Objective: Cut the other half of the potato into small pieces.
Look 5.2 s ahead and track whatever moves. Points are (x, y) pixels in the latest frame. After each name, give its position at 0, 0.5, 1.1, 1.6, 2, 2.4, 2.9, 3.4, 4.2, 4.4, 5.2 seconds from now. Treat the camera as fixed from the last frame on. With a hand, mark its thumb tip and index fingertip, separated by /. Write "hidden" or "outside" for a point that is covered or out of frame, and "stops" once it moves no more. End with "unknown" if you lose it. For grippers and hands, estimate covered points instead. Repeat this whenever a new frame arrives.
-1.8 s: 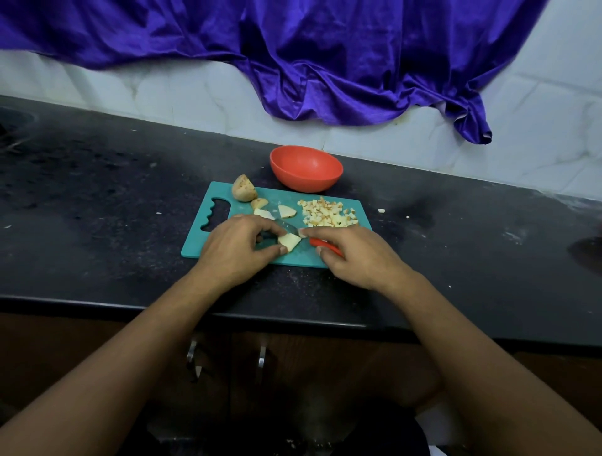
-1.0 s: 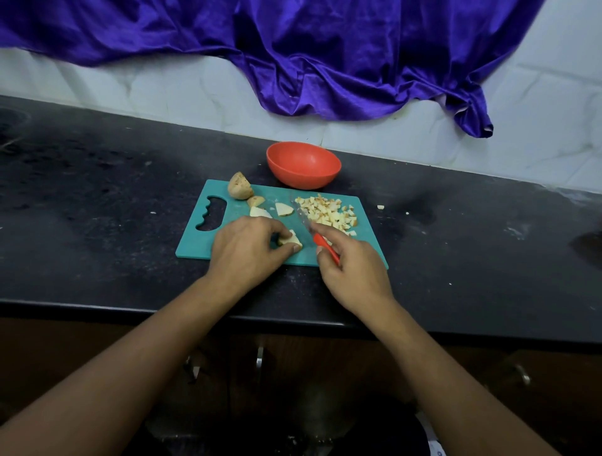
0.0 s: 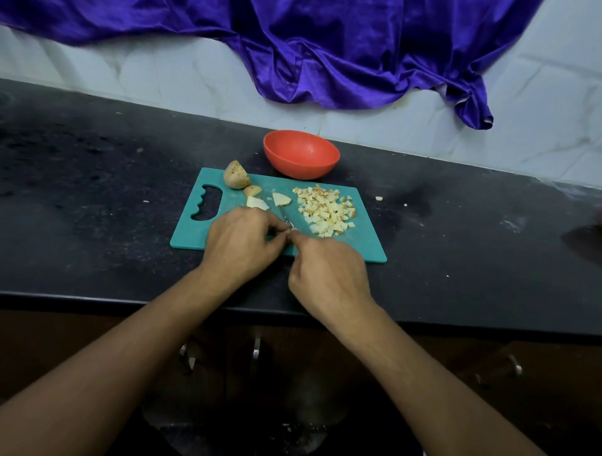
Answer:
orange-handled knife: (291, 226) (314, 237) (296, 237) (292, 240) (312, 236) (287, 237) (283, 235) (305, 235) (325, 234) stops
left hand: (289, 227)/(288, 219) (292, 229)/(285, 221) (286, 231)/(282, 222) (284, 231)/(282, 222) (287, 233)/(281, 226) (281, 232)/(279, 228) (279, 231)/(278, 227) (264, 218)/(270, 210) (278, 196)/(283, 185) (281, 193)/(285, 182) (286, 206)/(291, 189)
right hand: (294, 250)/(288, 218) (319, 244)/(309, 218) (299, 243)/(290, 216) (294, 257)/(289, 225) (316, 242)/(307, 217) (292, 243)/(284, 218) (290, 255)/(283, 222) (314, 244)/(300, 216) (334, 241)/(324, 215) stops

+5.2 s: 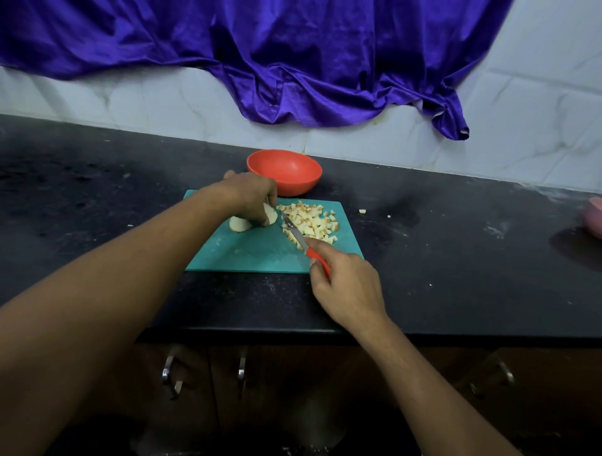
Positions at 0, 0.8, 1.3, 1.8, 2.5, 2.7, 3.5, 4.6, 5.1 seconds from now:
orange-handled knife: (307, 248) (297, 248) (261, 242) (278, 249) (281, 249) (284, 255) (284, 240) (285, 249) (269, 242)
pale potato slice: (270, 214) (263, 246) (262, 248) (264, 246) (263, 246) (263, 246) (261, 247) (273, 245) (271, 243)
left hand: (268, 224)/(273, 206) (266, 246)/(260, 241) (260, 245)/(259, 242) (257, 247)/(256, 241) (248, 248)/(251, 245) (244, 247)/(254, 231) (253, 249)/(269, 233) (271, 240)/(265, 238) (269, 239)/(265, 239)
right hand: (314, 255)/(305, 231) (304, 257)/(294, 232) (271, 260)/(266, 230) (282, 255)/(272, 231) (287, 258)/(276, 234) (288, 260)/(281, 236) (290, 249)/(279, 225) (286, 258)/(278, 229) (273, 269)/(269, 233)

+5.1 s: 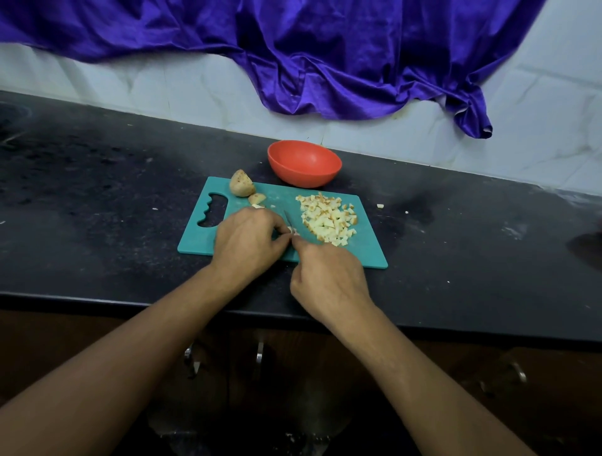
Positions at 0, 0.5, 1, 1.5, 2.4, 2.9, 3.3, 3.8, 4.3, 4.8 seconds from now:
orange-handled knife: (293, 231) (307, 236) (285, 230) (302, 238) (305, 241) (299, 249) (317, 237) (307, 243) (316, 227) (316, 229)
pale potato slice: (292, 232) (290, 235) (289, 232) (284, 235) (279, 235) hidden hidden hidden hidden hidden
pale potato slice: (258, 207) (258, 207) (258, 207) (258, 207) (258, 207) hidden hidden hidden (262, 212) (267, 229)
left hand: (291, 228)/(287, 228) (285, 230)/(284, 227) (284, 230)/(285, 230) (279, 229)/(281, 228) (279, 229)/(278, 230) (264, 221)/(267, 218) (265, 224)/(268, 219) (266, 220)/(269, 217) (264, 213)/(257, 199) (278, 229)/(265, 221)
right hand: (296, 257)/(292, 222) (308, 244)/(302, 218) (289, 255)/(287, 221) (301, 247)/(298, 217) (306, 249)/(302, 221) (304, 256)/(294, 228) (320, 247)/(312, 214) (311, 249)/(303, 222) (321, 242)/(316, 214) (321, 242)/(317, 215)

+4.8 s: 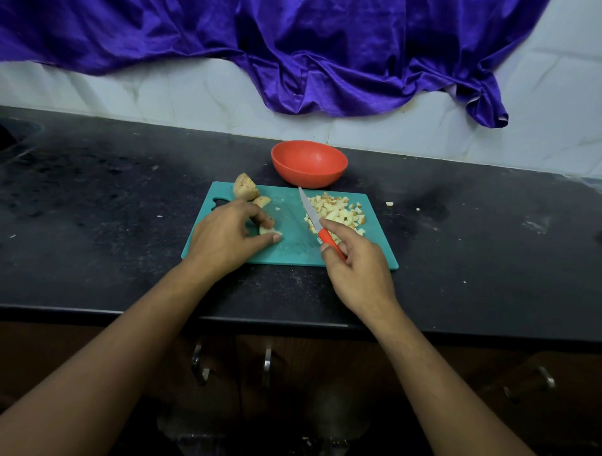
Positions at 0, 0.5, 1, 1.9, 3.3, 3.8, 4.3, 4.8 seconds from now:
pale potato slice: (270, 233) (278, 237) stops
potato slice with brown skin: hidden hidden hidden (265, 213) (276, 238) (276, 235) (279, 224) (284, 247)
left hand: (282, 232)/(269, 224) (275, 239)/(282, 235) (280, 242)/(281, 227) (273, 220)/(266, 215) (283, 239)/(285, 230) (280, 239)/(280, 229) (274, 217)/(288, 215) (286, 219)/(288, 217)

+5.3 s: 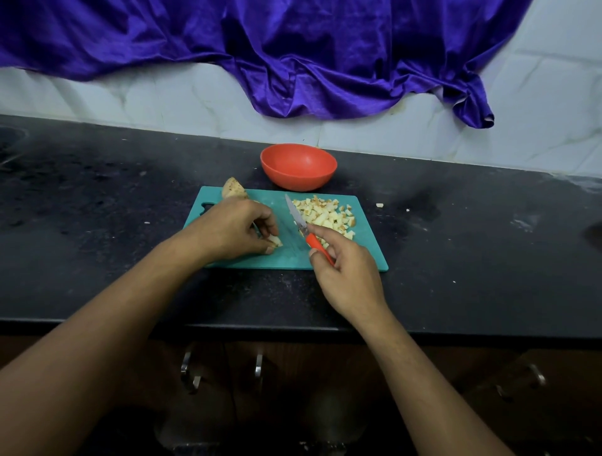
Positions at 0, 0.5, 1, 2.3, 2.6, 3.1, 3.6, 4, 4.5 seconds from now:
orange-handled knife: (308, 234) (308, 234) (305, 236) (283, 237) (279, 237) (294, 245) (277, 241) (277, 243) (273, 235)
potato slice with brown skin: (269, 249) (271, 241) (273, 236) (275, 236) (273, 236) (273, 236) (271, 237) hidden hidden
left hand: (274, 247)/(277, 235) (273, 246)/(277, 233) (272, 237)/(276, 226) (272, 232)/(271, 227) (271, 233)/(273, 227) (272, 233)/(270, 228) (264, 233)/(268, 232) stops
right hand: (314, 249)/(308, 222) (313, 248)/(307, 223) (309, 249)/(303, 223) (287, 241)/(278, 219) (282, 244)/(277, 231) (299, 252)/(287, 227) (277, 248)/(270, 224) (278, 251)/(271, 222) (277, 243)/(272, 233)

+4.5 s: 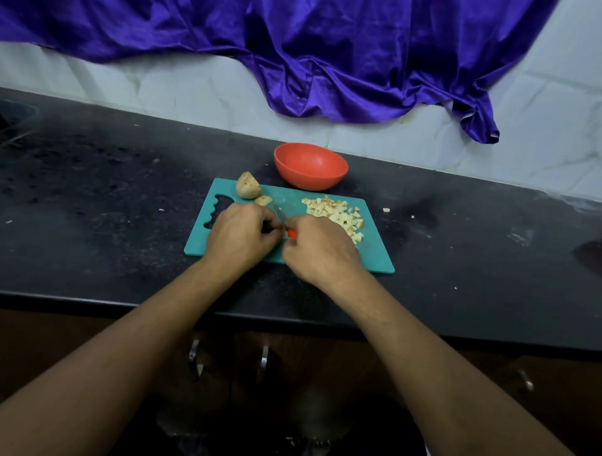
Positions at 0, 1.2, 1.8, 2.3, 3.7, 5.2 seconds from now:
orange-handled knife: (288, 230) (285, 238) (284, 237) (285, 241) (309, 238) (312, 232)
left hand: (278, 229)/(278, 231) (273, 227)/(278, 229) (274, 229)/(277, 233) (276, 227)/(277, 232) (271, 232)/(278, 225) (294, 231)/(289, 218)
right hand: (291, 239)/(286, 229) (285, 244)/(279, 220) (285, 244)/(280, 218) (286, 246)/(279, 221) (316, 244)/(305, 219) (314, 240)/(307, 215)

